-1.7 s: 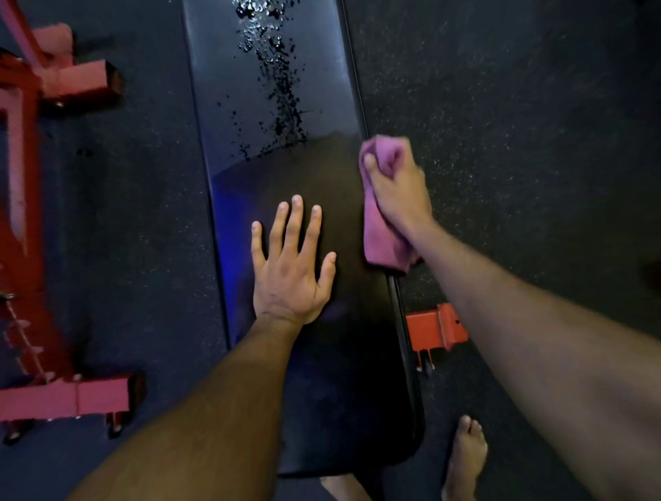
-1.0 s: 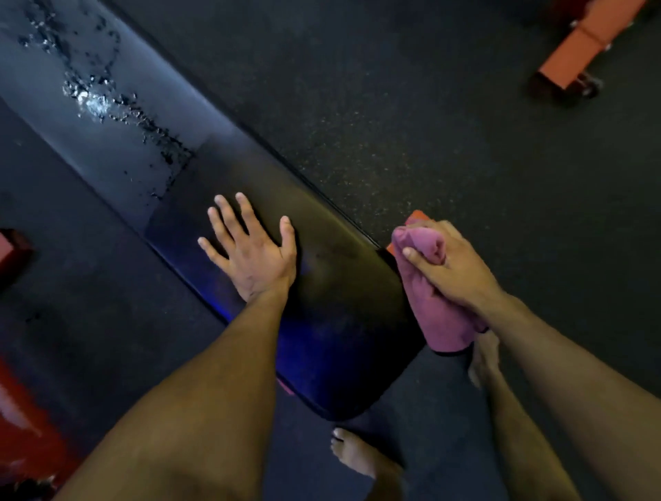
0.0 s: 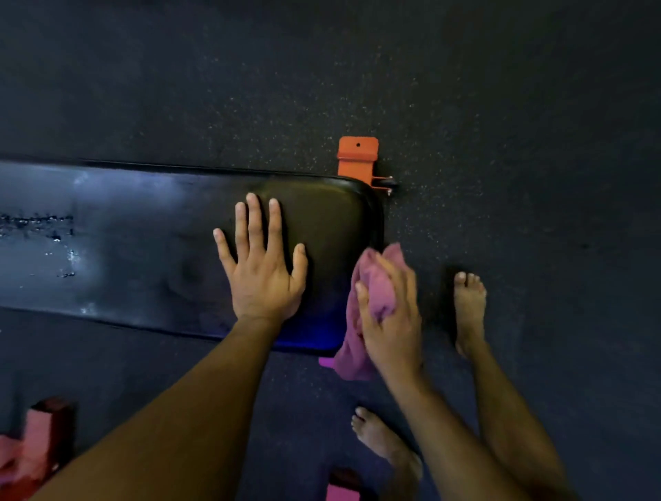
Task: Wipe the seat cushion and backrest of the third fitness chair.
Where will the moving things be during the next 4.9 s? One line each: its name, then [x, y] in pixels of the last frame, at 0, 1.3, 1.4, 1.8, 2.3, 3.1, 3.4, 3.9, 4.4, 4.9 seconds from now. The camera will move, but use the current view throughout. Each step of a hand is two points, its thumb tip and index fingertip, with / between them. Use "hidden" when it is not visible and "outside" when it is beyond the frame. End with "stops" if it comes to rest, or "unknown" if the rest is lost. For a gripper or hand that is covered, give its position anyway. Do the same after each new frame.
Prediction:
pink cleaning cloth: [367, 310] [368, 292] [353, 341] [351, 337] [358, 332] [330, 356] [200, 341] [278, 355] [301, 354] [221, 343]
left hand: [297, 246]/[268, 203] [292, 243]/[265, 201] [292, 245]/[265, 202] [295, 248]/[268, 206] [298, 248]/[274, 206] [260, 291]/[302, 266] [261, 290]/[302, 267] [261, 290]/[301, 268] [260, 287]/[299, 267] [156, 280]/[194, 269]
right hand: [359, 286]/[373, 257] [365, 260]/[386, 232] [355, 315]/[377, 282] [362, 291]/[386, 275] [371, 286]/[381, 284] [350, 342]/[380, 346] [216, 330]/[255, 347] [302, 350]/[306, 348] [329, 354]/[338, 357] [249, 349]/[264, 354]

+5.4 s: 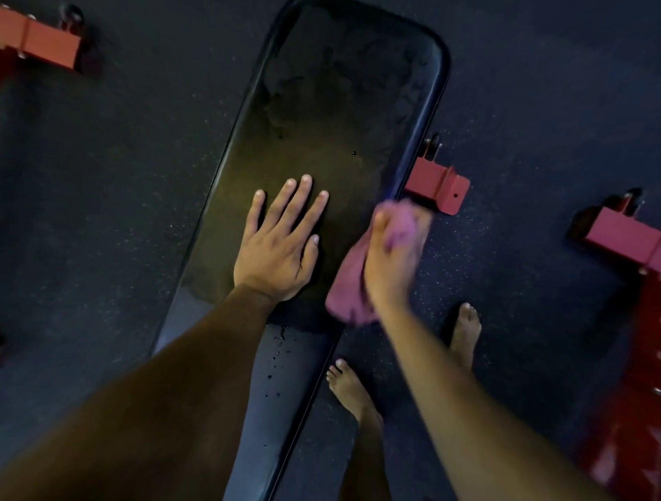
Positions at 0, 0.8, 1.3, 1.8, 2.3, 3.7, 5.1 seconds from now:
pink cleaning cloth: [370, 262] [341, 308] outside hidden hidden [176, 337] [154, 393]
left hand: [312, 234]/[315, 191] [313, 237]/[317, 194] [232, 287]/[193, 238] outside outside [260, 356]/[259, 404] [251, 370]/[241, 414]
right hand: [379, 222]/[394, 213] [347, 264]/[370, 253] unknown

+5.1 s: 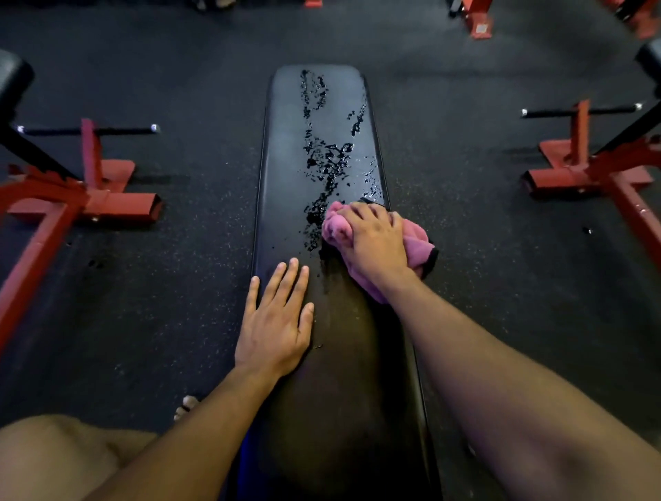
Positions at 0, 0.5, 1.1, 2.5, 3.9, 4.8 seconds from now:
pink cleaning cloth: [377, 248] [388, 311] [402, 338] [300, 299] [352, 226] [291, 242]
left hand: [308, 302]/[301, 264] [308, 302]/[301, 265] [307, 304]/[299, 267] [328, 451]/[356, 411] [325, 373]/[350, 329] [322, 372]/[350, 331]
right hand: [336, 234]/[341, 221] [348, 294]/[350, 266] [364, 319]/[370, 292] [256, 316]/[244, 295] [306, 206]/[317, 192] [271, 279]/[254, 264]

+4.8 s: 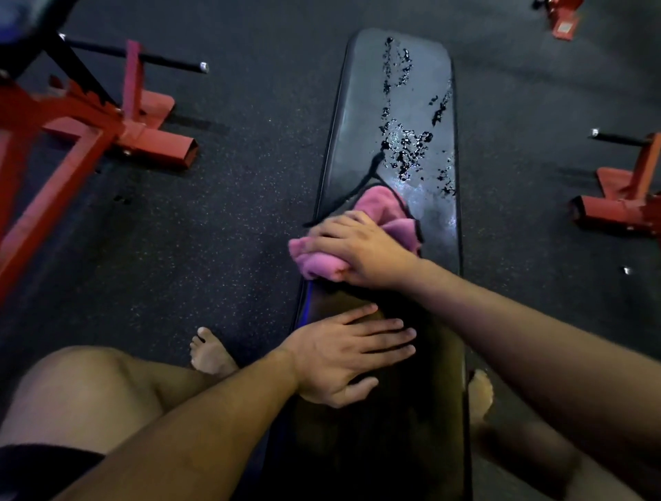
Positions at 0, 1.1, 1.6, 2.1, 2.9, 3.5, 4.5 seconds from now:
pink cleaning cloth: [359, 231] [506, 390] [473, 395] [476, 395] [479, 295] [465, 241] [495, 254]
left hand: [370, 373]/[407, 338] [431, 341]/[425, 293] [426, 337]/[421, 289] [426, 341]/[417, 293] [430, 270]/[422, 225] [426, 272]/[418, 227] [425, 280]/[415, 235]
right hand: [332, 266]/[315, 246] [516, 343]/[511, 336] [467, 334]/[461, 329] [467, 348]/[464, 340] [473, 254]/[471, 248] [457, 204]/[451, 208] [456, 213]/[462, 192]

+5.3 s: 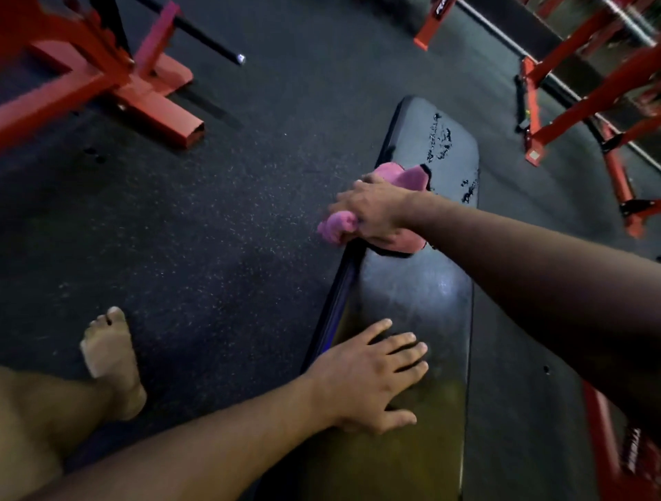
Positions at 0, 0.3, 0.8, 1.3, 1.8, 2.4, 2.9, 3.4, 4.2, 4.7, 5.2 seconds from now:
pink cleaning cloth: [380, 209] [350, 255] [355, 251] [366, 232] [312, 360] [316, 358] [328, 327] [504, 343] [475, 293] [473, 282] [476, 207]
left hand: [412, 411]/[424, 356] [411, 405]/[427, 355] [410, 398]/[426, 346] [406, 446]/[422, 391] outside/[410, 437] [415, 494]/[425, 428] [413, 498]/[422, 430] [411, 390]/[417, 338] [430, 219]/[418, 194] [425, 217]/[421, 188] [421, 217]/[418, 191]
right hand: [353, 237]/[337, 234] [307, 302]/[321, 290] [317, 298]/[325, 286] [315, 273]/[313, 261] [252, 434]/[285, 404] [263, 433]/[272, 401] [274, 403]/[288, 367] [472, 322]/[477, 291] [439, 293]/[444, 259] [434, 274]/[440, 246] [449, 194]/[451, 176]

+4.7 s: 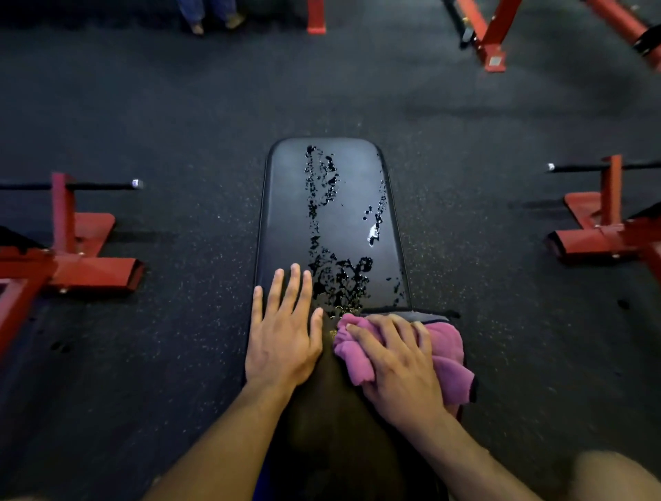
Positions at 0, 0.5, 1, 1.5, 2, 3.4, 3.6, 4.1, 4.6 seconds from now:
pink cleaning cloth: [408, 354] [386, 242] [389, 268] [399, 324] [391, 291] [363, 282] [307, 288] [297, 281] [309, 280]
left hand: [316, 308]/[303, 270] [314, 308]/[305, 271] [313, 309]/[304, 273] [313, 310]/[304, 274] [314, 310]/[303, 273] [320, 458]/[346, 404] [319, 463]/[347, 407] [331, 457]/[358, 400] [346, 438]/[370, 379]
right hand: [359, 366]/[353, 326] [347, 246]/[343, 222] [352, 266]/[344, 238] [358, 337]/[350, 299] [352, 297]/[344, 262] [313, 245]/[333, 233] [249, 279]/[265, 251] [255, 292]/[241, 262] [275, 287]/[261, 262]

